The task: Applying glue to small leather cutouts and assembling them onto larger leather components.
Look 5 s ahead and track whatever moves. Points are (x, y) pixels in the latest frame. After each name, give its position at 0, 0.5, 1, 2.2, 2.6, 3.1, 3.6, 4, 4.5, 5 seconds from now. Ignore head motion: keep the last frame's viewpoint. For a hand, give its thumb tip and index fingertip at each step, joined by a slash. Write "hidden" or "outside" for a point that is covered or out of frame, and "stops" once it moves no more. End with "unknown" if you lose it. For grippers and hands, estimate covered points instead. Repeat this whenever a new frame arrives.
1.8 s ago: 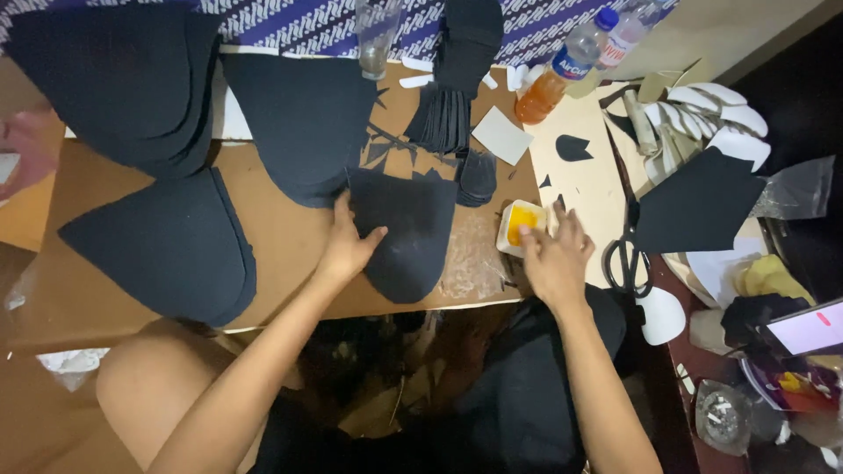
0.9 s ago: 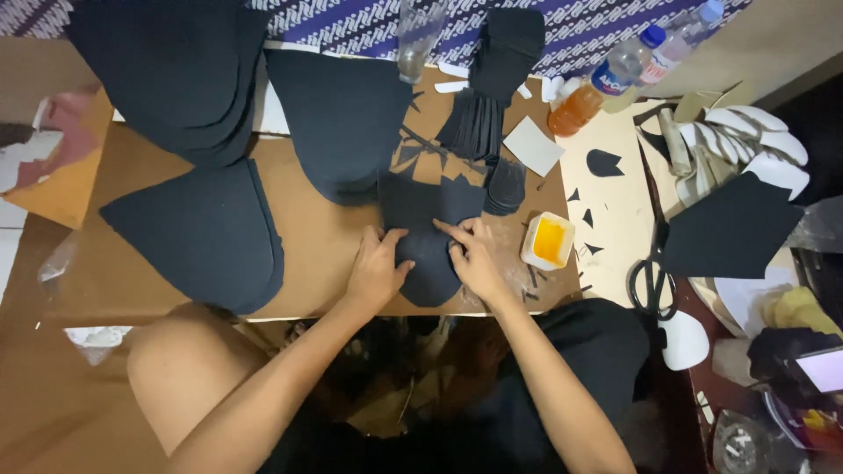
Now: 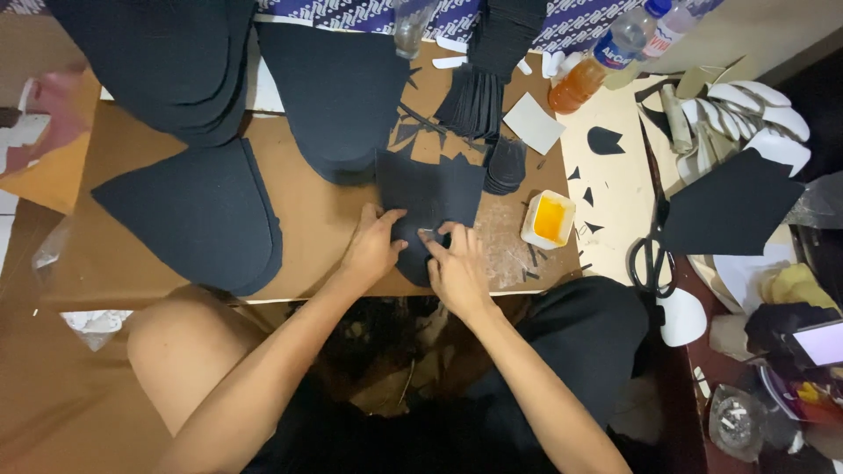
large black rounded leather piece: (428, 213) (428, 213) (429, 214) (429, 217) (429, 216) (429, 219) (388, 300) (411, 269) (418, 261) (418, 256)
small black tulip-shaped leather cutout: (605, 141) (605, 141) (605, 141) (605, 141) (605, 141) (605, 141) (607, 136) (659, 139) (474, 270) (422, 267)
left hand: (404, 242)/(403, 213) (404, 242)/(403, 213) (405, 242)/(404, 212) (405, 244)/(403, 213) (406, 244)/(405, 214) (410, 236)/(395, 219) (380, 253)/(407, 255) (399, 223)/(456, 195) (397, 249)/(364, 224) (407, 262)/(402, 265)
right hand: (437, 258)/(419, 240) (446, 261)/(427, 241) (443, 238)/(428, 222) (444, 248)/(421, 238) (458, 240)/(437, 233) (574, 164)/(596, 129) (596, 153)/(610, 115) (686, 149)/(726, 126) (482, 270)/(499, 229) (435, 263)/(452, 234)

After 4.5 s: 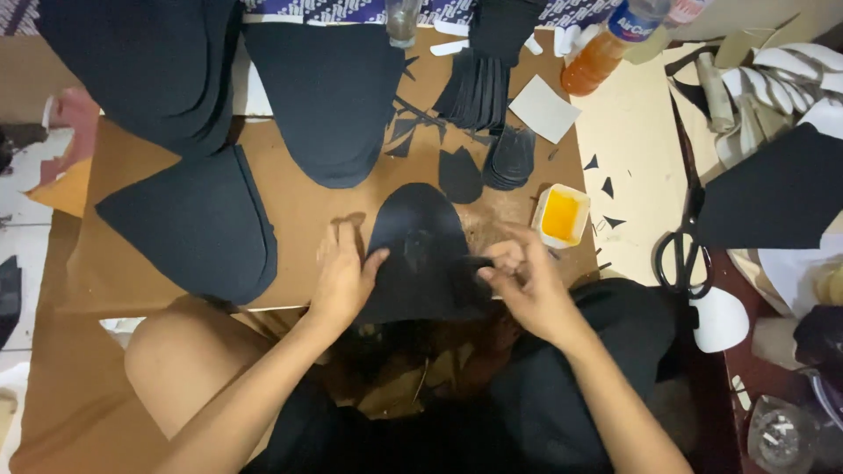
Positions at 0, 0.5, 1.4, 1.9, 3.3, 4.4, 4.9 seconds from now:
small black tulip-shaped leather cutout: (472, 273) (422, 269) (422, 257) (422, 257) (419, 254) stops
left hand: (393, 250)/(359, 225) (404, 264)/(401, 266) (406, 248)/(398, 254) (407, 246)/(397, 251) (406, 241)/(403, 230) (413, 265)/(408, 238) (413, 280)/(409, 229)
right hand: (480, 274)/(498, 228) (435, 264)/(454, 232) (435, 235)/(459, 220) (436, 236)/(464, 218) (434, 238)/(448, 200) (428, 243)/(440, 190) (430, 274)/(444, 202)

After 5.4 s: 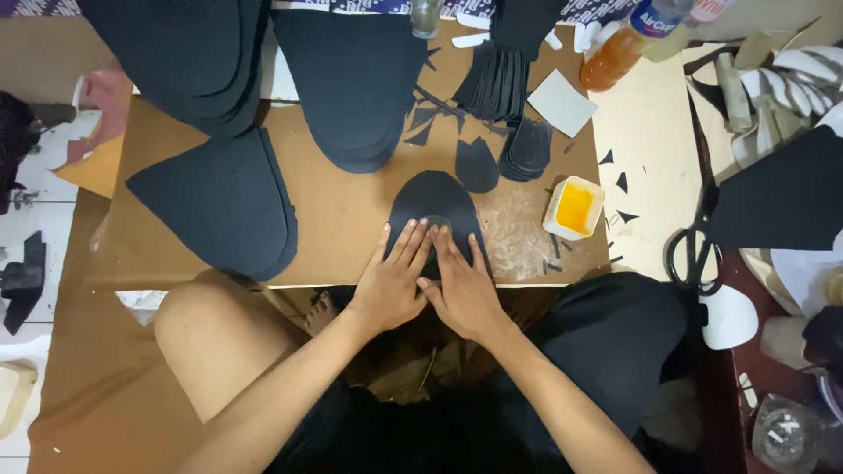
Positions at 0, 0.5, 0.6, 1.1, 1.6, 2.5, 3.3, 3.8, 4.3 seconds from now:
left hand: (429, 288)/(431, 235) (427, 285)/(431, 233) (434, 269)/(435, 225) (443, 266)/(450, 229) (394, 223)/(402, 205) (455, 258)/(444, 227) (490, 198)/(455, 153) (487, 235)/(460, 182) (423, 209)/(395, 189)
right hand: (420, 280)/(436, 229) (410, 276)/(439, 217) (413, 299)/(443, 234) (450, 290)/(472, 237) (465, 263)/(493, 221) (471, 254)/(509, 217) (512, 231)/(541, 213) (539, 241)/(560, 215) (514, 229)/(538, 214)

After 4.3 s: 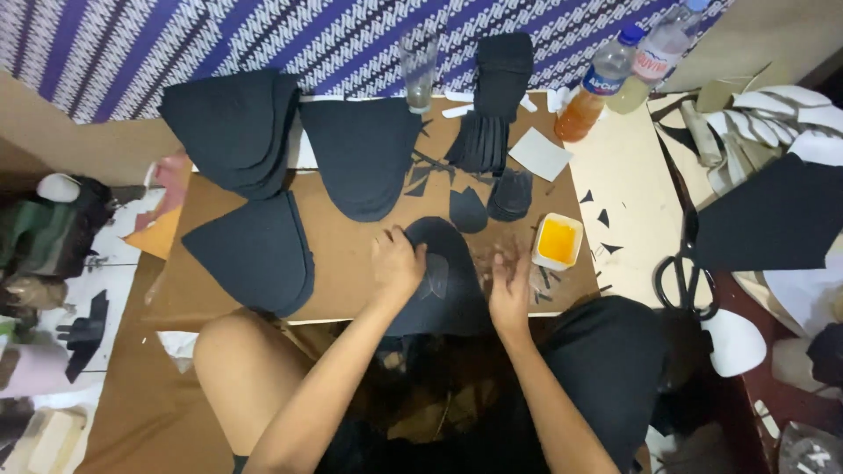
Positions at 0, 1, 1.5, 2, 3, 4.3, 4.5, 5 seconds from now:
large black rounded leather piece: (435, 280) outside (232, 115) stops
small black tulip-shaped leather cutout: (436, 274) outside hidden hidden hidden hidden hidden hidden
large black rounded leather piece: (358, 151) (358, 151) (358, 151) (358, 151) (358, 151) (355, 125) (358, 147) (359, 149)
left hand: (423, 248)/(398, 231) (184, 31)/(169, 16) (245, 135)/(224, 150) (228, 148)/(218, 173) (354, 163)/(313, 158) (341, 138)/(320, 125) (344, 164)/(308, 146) (480, 231)/(463, 184)
right hand: (494, 255)/(519, 242) (543, 262)/(554, 245) (537, 254)/(546, 242) (530, 261)/(535, 245) (535, 249)/(560, 235) (562, 229)/(571, 223) stops

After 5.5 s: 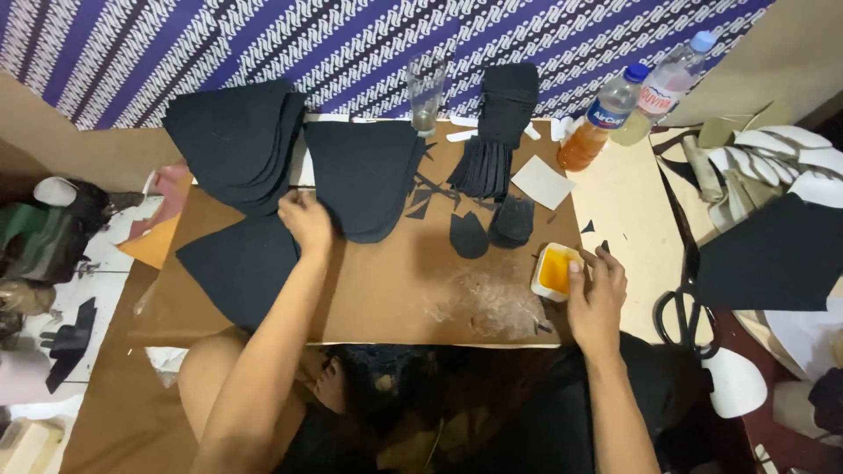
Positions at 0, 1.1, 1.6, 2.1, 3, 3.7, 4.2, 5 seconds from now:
small black tulip-shaped leather cutout: (469, 236) (482, 220) (264, 255) (260, 273) stops
stack of small black leather cutouts: (511, 222) (511, 222) (511, 222) (511, 222) (480, 246) (466, 261) stops
left hand: (305, 195)/(294, 193) (478, 241)/(451, 217) (276, 247)/(251, 236) (364, 244)/(349, 240) (485, 252)/(474, 237) (470, 275)/(454, 237) (458, 252)/(433, 245) (464, 269)/(476, 258)
right hand: (574, 263)/(578, 254) (590, 266)/(598, 254) (585, 265)/(593, 254) (588, 264)/(598, 253) (499, 265)/(542, 232) (463, 276)/(494, 231) (466, 264)/(494, 237) (488, 256)/(535, 211)

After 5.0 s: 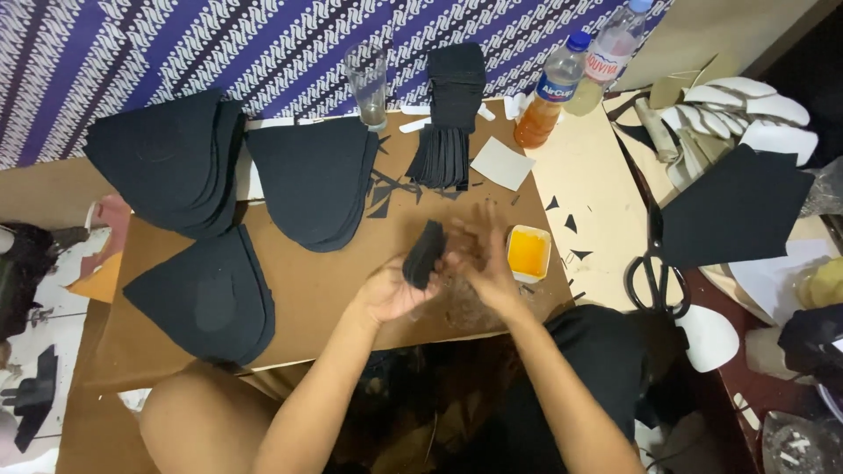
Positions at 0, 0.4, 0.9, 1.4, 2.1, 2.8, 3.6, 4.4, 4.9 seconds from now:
stack of small black leather cutouts: (423, 255) (446, 244) (409, 211) (411, 207) (401, 216) stops
small black tulip-shaped leather cutout: hidden hidden hidden hidden (450, 266) (458, 294) stops
left hand: (427, 266)/(438, 253) (401, 224)/(424, 231) (408, 206)/(397, 195) (420, 219)/(391, 200) (464, 290)/(446, 256) (424, 319)/(423, 296) (439, 329)/(442, 295) stops
right hand: (448, 250)/(491, 196) (454, 237)/(494, 197) (519, 253)/(537, 238) (504, 250)/(521, 257) (526, 258)/(537, 262) (534, 285)/(539, 291) (470, 310)/(470, 284) (475, 303)/(481, 293) (487, 322)/(489, 308)

